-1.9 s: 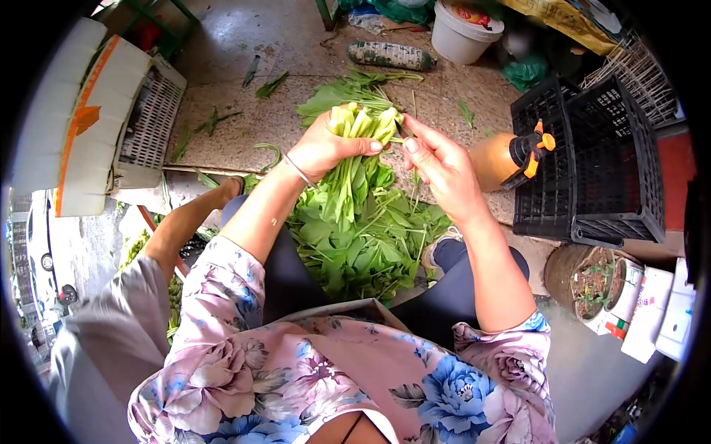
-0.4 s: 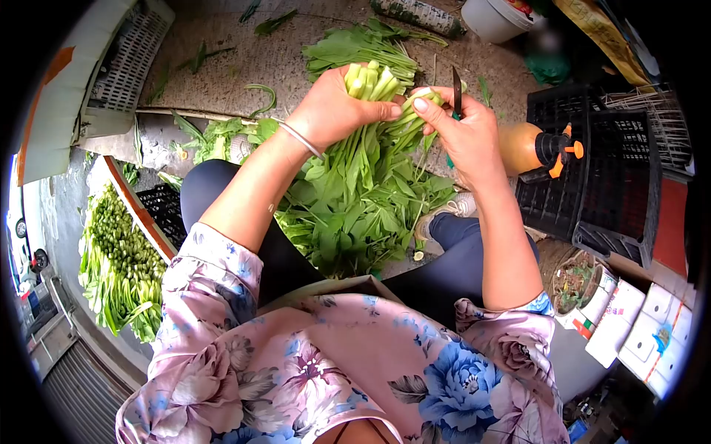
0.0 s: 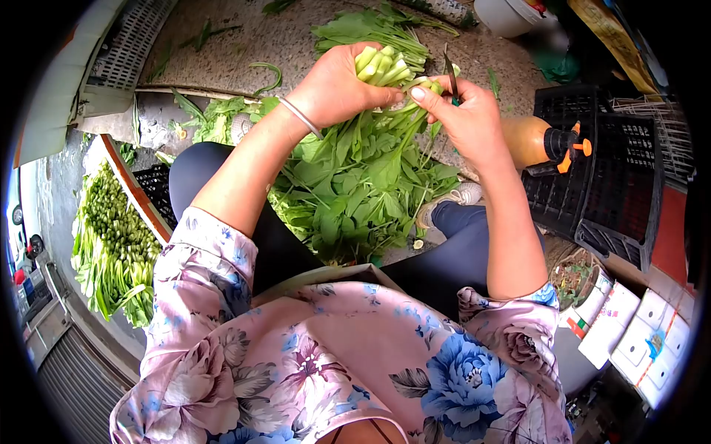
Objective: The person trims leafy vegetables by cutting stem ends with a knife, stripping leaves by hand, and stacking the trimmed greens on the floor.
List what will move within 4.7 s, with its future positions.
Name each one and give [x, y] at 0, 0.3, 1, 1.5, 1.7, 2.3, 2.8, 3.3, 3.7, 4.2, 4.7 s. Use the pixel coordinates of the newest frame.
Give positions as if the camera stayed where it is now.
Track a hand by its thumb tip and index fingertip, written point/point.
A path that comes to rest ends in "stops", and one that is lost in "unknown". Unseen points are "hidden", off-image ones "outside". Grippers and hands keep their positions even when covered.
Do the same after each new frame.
small knife with green handle: [452, 84] [442, 102] [452, 121] [459, 134] [458, 134] [464, 120] [535, 103] [521, 106] [508, 109] [457, 106] [534, 104]
bunch of leafy greens: [372, 105] [363, 104] [376, 107] [404, 125] [403, 123] [387, 110] [343, 56] [310, 61] [339, 68] [362, 84] [360, 100]
long-stemmed green leaf: hidden hidden hidden hidden hidden hidden [468, 89] [523, 118] [501, 92] [439, 84] [517, 86]
left hand: [400, 99]/[398, 78] [383, 95]/[378, 75] [390, 119]/[386, 88] [430, 131]/[428, 102] [431, 138]/[438, 110] [409, 114]/[409, 86] [335, 16]/[338, 5] [257, 4]/outside [300, 5]/[314, 2] [338, 15]/[355, 10] [339, 23]/[353, 21]
right hand: [415, 93]/[420, 90] [414, 102]/[422, 97] [432, 112]/[441, 108] [439, 107]/[434, 114] [441, 96]/[429, 105] [434, 90]/[435, 91] [525, 70]/[527, 68] [545, 96]/[549, 100] [464, 93]/[472, 94] [422, 98]/[427, 94] [535, 93]/[520, 90]

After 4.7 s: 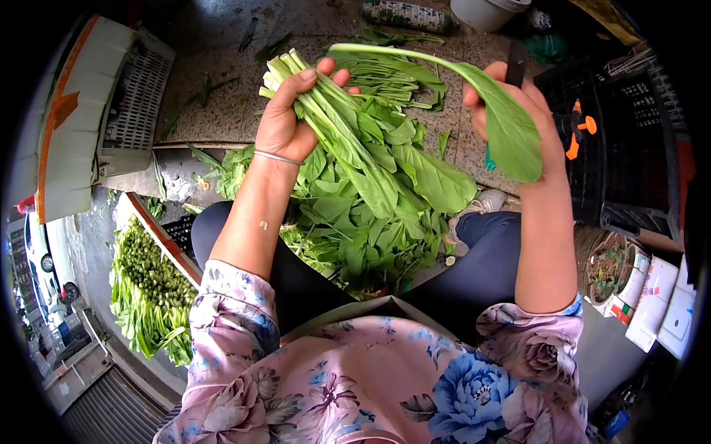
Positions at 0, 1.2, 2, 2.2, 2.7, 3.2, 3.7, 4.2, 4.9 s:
small knife with green handle: [505, 100] [520, 122] [584, 131] [566, 126] [517, 115] [488, 128] [464, 161] [438, 195] [430, 194]
bunch of leafy greens: [347, 139] [381, 153] [361, 171] [363, 154] [348, 126] [315, 141] [319, 121] [333, 144] [348, 162]
left hand: [307, 71]/[321, 65] [372, 93]/[387, 92] [333, 95]/[355, 100] [302, 69]/[316, 65] [293, 73]/[297, 62] [317, 90]/[314, 87] [341, 119]/[332, 100] [365, 145]/[359, 130] [384, 163]/[378, 150]
right hand: [502, 87]/[487, 90] [516, 82]/[501, 81] [599, 89]/[588, 83] [482, 170]/[479, 149] [493, 112]/[495, 109] [478, 133]/[474, 131] [435, 183]/[439, 189] [428, 177]/[422, 173] [438, 164]/[415, 164]

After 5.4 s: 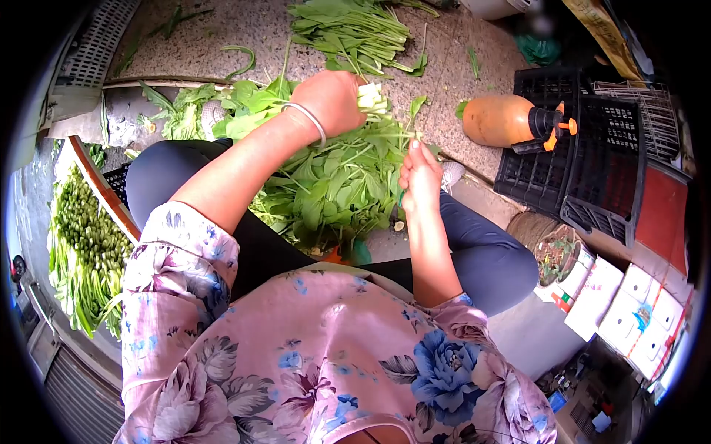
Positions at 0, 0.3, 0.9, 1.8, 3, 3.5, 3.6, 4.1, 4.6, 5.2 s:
small knife with green handle: [404, 189] [391, 138] [372, 82] hidden hidden [408, 85] [399, 80] [407, 82] [418, 92] [410, 73]
bunch of leafy greens: [328, 105] [323, 120] [318, 107] [323, 77] [361, 81] [346, 65] [344, 64] [343, 67] [351, 80] [326, 86]
left hand: [359, 112]/[358, 99] [353, 124]/[353, 111] [350, 114]/[349, 100] [361, 84]/[346, 72] [394, 82]/[379, 71] [368, 65]/[355, 53] [364, 62]/[352, 52] [361, 66]/[353, 48] [378, 78]/[369, 67] [349, 84]/[339, 77]
right hand: [415, 142]/[406, 140] [413, 153]/[432, 154] [364, 83]/[371, 83] [389, 89]/[379, 75] [422, 137]/[449, 128] [404, 84]/[402, 82] [395, 82]/[394, 80] [396, 82]/[395, 80] [422, 67]/[402, 65] [400, 69]/[409, 69]

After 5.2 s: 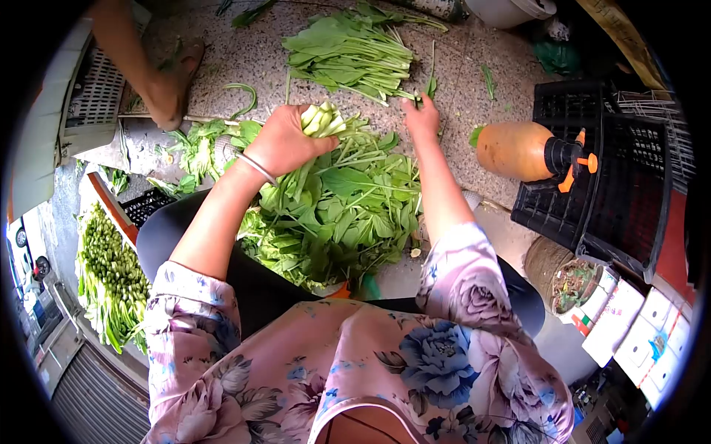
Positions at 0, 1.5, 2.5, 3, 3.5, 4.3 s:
small knife with green handle: [418, 101] [364, 149] [361, 188] [429, 162] [413, 59] [417, 71]
bunch of leafy greens: [311, 147] [291, 169] [277, 154] [246, 145] [267, 128] [281, 147]
left hand: [334, 144]/[325, 134] [320, 150]/[316, 138] [252, 93]/[255, 84] [229, 89]/[233, 86] [291, 121]/[279, 108] [307, 144]/[300, 131]
right hand: [406, 99]/[417, 96] [338, 134]/[338, 123] [335, 195]/[341, 185] [411, 165]/[415, 161] [402, 58]/[411, 48] [402, 50]/[400, 59]

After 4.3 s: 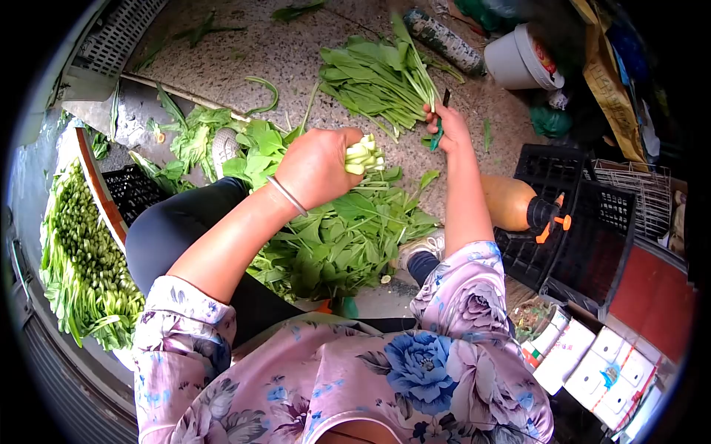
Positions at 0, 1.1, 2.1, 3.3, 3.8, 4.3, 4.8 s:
small knife with green handle: [441, 120] [438, 216] [425, 212] [440, 227] [436, 236] [371, 203] [355, 206]
bunch of leafy greens: [333, 164] [368, 221] [371, 213] [351, 254] hidden [61, 287] [53, 306]
thin leafy sprig: [418, 72] [417, 172] hidden hidden hidden hidden hidden
left hand: [360, 169]/[356, 155] [397, 212]/[399, 184] [390, 208]/[389, 186] [396, 239]/[407, 203] unknown
right hand: [434, 98]/[430, 105] [459, 190]/[434, 165] [435, 191]/[437, 161] [435, 196]/[421, 185] [423, 208]/[418, 211] [354, 201]/[361, 202] [338, 208]/[348, 207]

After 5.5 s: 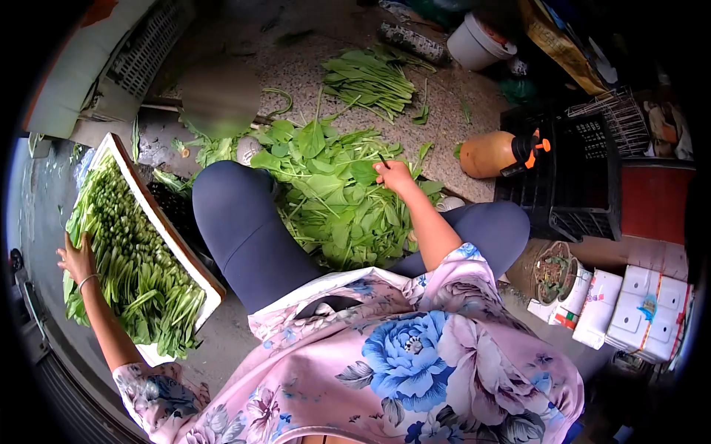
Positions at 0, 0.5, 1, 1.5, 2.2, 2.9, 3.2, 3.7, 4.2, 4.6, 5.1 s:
small knife with green handle: [384, 163] [420, 114] [418, 113] [417, 127] [398, 144] [414, 130] [412, 96] [417, 93] [420, 120] [416, 136] [384, 144]
slender pale-stemmed vegetable stalk: hidden [390, 69] [391, 67] [410, 83] [392, 91] [359, 98] [359, 100] [362, 111] [350, 81] [344, 88] [356, 107]
branching leafy vegetable stalk: hidden hidden hidden hidden hidden hidden [383, 74] [387, 75] [367, 90] [367, 102] [363, 120]
left hand: [83, 227]/[67, 220] [363, 115]/[357, 97] [372, 121]/[374, 108] [396, 113]/[390, 107] [383, 116]/[378, 116] [345, 80]/[358, 88] [334, 76]/[349, 83] [330, 75]/[352, 85] [372, 102]/[368, 95] [369, 116]/[375, 107] [366, 127]/[354, 122]
right hand: [376, 165]/[373, 166] [414, 102]/[414, 103] [407, 100]/[409, 101] [426, 107]/[405, 107] [402, 124]/[389, 122] [402, 131]/[406, 132] [403, 94]/[409, 84] [404, 88]/[406, 87] [408, 108]/[407, 110] [405, 120]/[401, 123] [389, 118]/[380, 130]

